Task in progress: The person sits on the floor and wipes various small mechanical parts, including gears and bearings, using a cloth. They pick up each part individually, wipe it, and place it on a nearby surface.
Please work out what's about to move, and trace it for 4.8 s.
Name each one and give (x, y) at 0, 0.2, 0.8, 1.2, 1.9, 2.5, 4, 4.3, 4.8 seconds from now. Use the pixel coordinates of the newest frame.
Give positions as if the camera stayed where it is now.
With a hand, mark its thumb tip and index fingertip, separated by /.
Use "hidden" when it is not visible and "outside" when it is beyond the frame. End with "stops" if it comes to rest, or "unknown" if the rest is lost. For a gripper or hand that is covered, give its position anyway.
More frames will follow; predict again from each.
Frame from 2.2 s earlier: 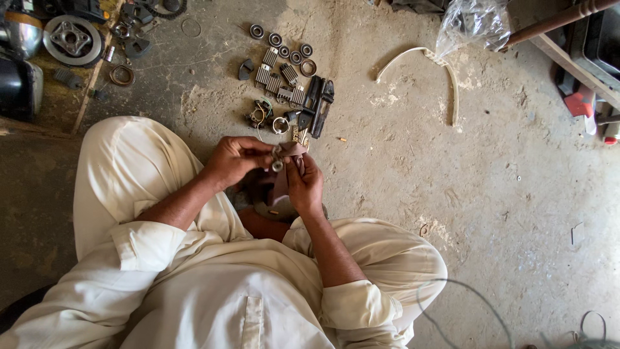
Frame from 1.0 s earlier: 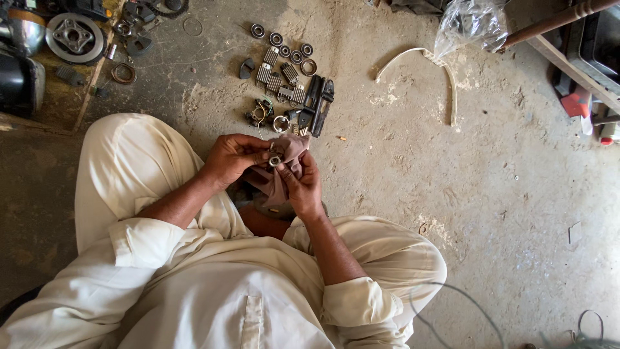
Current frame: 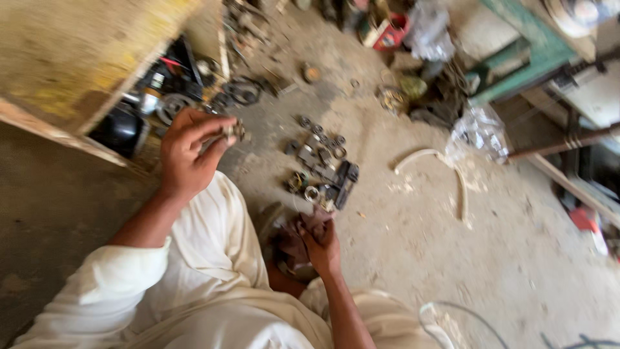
mauve wiping cloth: (305, 235) (302, 230) (299, 237) (299, 234) (299, 240) (299, 240) (414, 246) (380, 252) (388, 260)
small metal shaft with bearing: (232, 131) (162, 43) hidden hidden hidden hidden hidden hidden hidden
left hand: (233, 139)/(231, 119) (176, 49)/(150, 37) outside outside outside outside (187, 32)/(149, 9) (284, 185)/(287, 185) (307, 199)/(310, 195)
right hand: (303, 229)/(317, 208) (300, 227)/(314, 210) (300, 235)/(314, 218) (297, 239)/(308, 221) (295, 240)/(306, 220) (297, 242)/(307, 230) (407, 243)/(406, 212) (412, 252)/(409, 226) (428, 259)/(418, 235)

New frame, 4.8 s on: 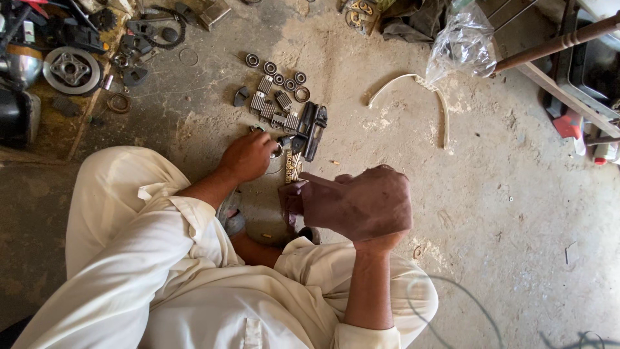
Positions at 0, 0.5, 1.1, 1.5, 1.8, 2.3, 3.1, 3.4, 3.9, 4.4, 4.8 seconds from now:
mauve wiping cloth: (356, 204) (341, 191) (308, 169) (284, 178) (282, 202) (285, 173) (284, 174) (273, 177) (281, 173) (275, 195) (313, 170)
silver piston: (276, 149) (274, 144) (281, 162) (286, 174) (291, 187) hidden hidden hidden hidden (288, 184) (261, 143)
left hand: (267, 154)/(270, 149) (268, 157)/(269, 154) (279, 190)/(284, 179) (279, 199)/(279, 188) (275, 203)/(287, 198) (277, 202)/(281, 194) (278, 189)/(284, 186) (266, 187)/(269, 188) (277, 196)/(277, 190) (275, 193)/(279, 188) (246, 146)/(251, 147)
right hand: (396, 196)/(385, 171) (381, 188)/(369, 170) (294, 181)/(294, 164) (292, 170)/(281, 156) (301, 174)/(280, 171) (296, 175)/(299, 174) (286, 180)/(291, 174) (264, 191)/(281, 180) (295, 176)/(287, 172) (300, 173)/(281, 172) (340, 164)/(319, 150)

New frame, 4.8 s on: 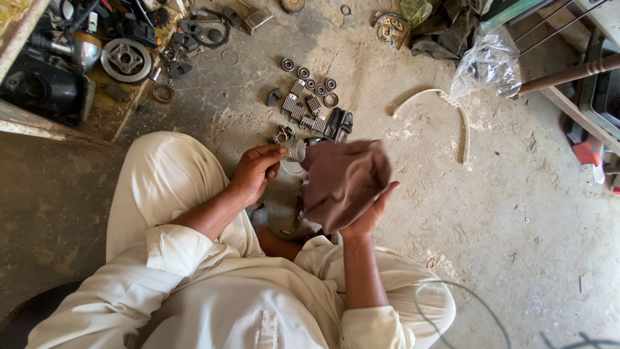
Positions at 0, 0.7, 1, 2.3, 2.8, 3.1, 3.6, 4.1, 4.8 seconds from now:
mauve wiping cloth: (344, 182) (324, 172) (322, 175) (331, 185) (320, 171) (312, 169) (317, 173) (315, 165) (317, 170)
silver piston: (295, 150) (306, 172) (305, 170) (306, 160) (313, 179) (317, 190) hidden hidden hidden
left hand: (281, 152)/(285, 153) (298, 172)/(301, 175) (299, 175)/(300, 177) (296, 168)/(298, 166) (299, 197)/(305, 187) (301, 209)/(311, 202) (300, 169)/(297, 177) (309, 209)/(305, 203) (301, 181)/(298, 179)
right hand: (373, 179)/(351, 164) (307, 191)/(310, 180) (313, 190)/(316, 181) (329, 181)/(333, 173) (318, 184)/(316, 167) (332, 181)/(315, 173) (311, 190)/(307, 181) (319, 181)/(313, 173) (309, 194)/(305, 179)

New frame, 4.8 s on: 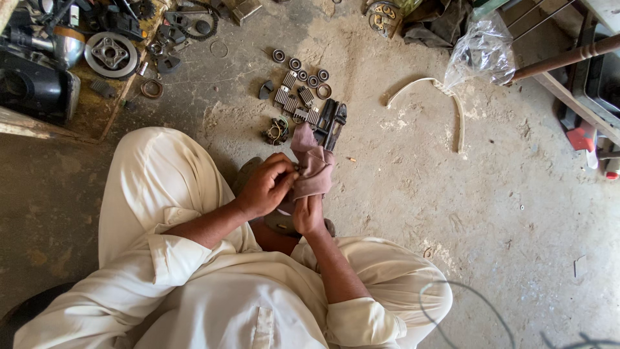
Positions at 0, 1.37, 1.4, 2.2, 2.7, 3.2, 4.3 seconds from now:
mauve wiping cloth: (312, 165) (322, 174) (320, 174) (311, 182) (317, 190) (316, 183) (309, 181)
silver piston: hidden hidden hidden (291, 155) (302, 163) (296, 165) (294, 158)
left hand: (296, 176)/(292, 175) (295, 174)/(297, 162) (295, 175)/(296, 161) (285, 166)/(295, 143) (295, 176)/(304, 154) (295, 176)/(301, 158) (291, 167)/(300, 150)
right hand: (304, 189)/(300, 174) (308, 186)/(307, 188) (309, 186)/(307, 189) (295, 200)/(290, 190) (315, 184)/(319, 159) (306, 185)/(314, 177) (324, 178)/(314, 165)

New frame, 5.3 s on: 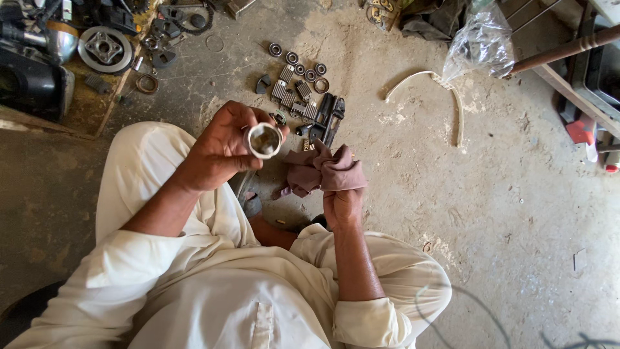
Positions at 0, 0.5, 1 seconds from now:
mauve wiping cloth: (327, 172) (316, 170) (314, 172)
silver piston: (263, 141) (101, 15) hidden
left hand: (261, 163)/(256, 125) (125, 38)/outside outside

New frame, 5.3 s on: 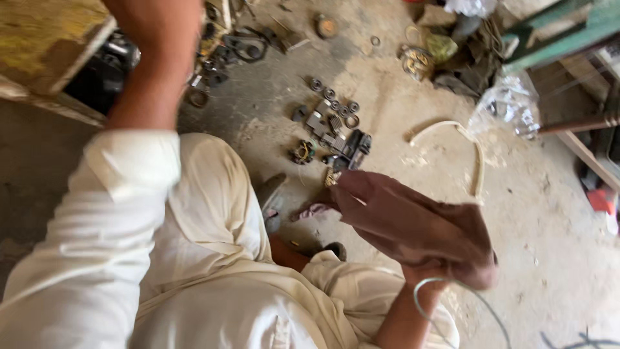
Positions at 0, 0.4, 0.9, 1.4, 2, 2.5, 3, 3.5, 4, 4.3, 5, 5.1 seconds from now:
mauve wiping cloth: (412, 228) (456, 250) (452, 244) (431, 234) (370, 221) (349, 219) (356, 221) (363, 212) (355, 212) (353, 212) (340, 210) (338, 213)
stator coil with wires: (302, 152) (302, 152) (313, 155) (314, 150) (332, 184) (332, 189) (340, 198) (340, 201) (337, 201) (338, 205) (333, 188) (337, 196)
left hand: (215, 7)/outside (310, 165)/(310, 164) (316, 173)/(306, 140) (319, 166)/(317, 141) (326, 189)/(343, 165) (324, 185)/(340, 184) (332, 214)/(354, 181) (331, 211)/(352, 173) (334, 217)/(353, 190) (332, 215)/(355, 194) (328, 189)/(347, 175) (334, 202)/(350, 184)
right hand: (433, 244)/(437, 239) (482, 262)/(486, 249) (494, 265)/(493, 243) (449, 236)/(454, 223) (373, 222)/(364, 201) (336, 205)/(342, 195) (331, 214)/(336, 203) (353, 214)/(351, 208) (330, 224)/(338, 202) (341, 217)/(339, 203) (333, 213)/(343, 197) (331, 212)/(341, 196)

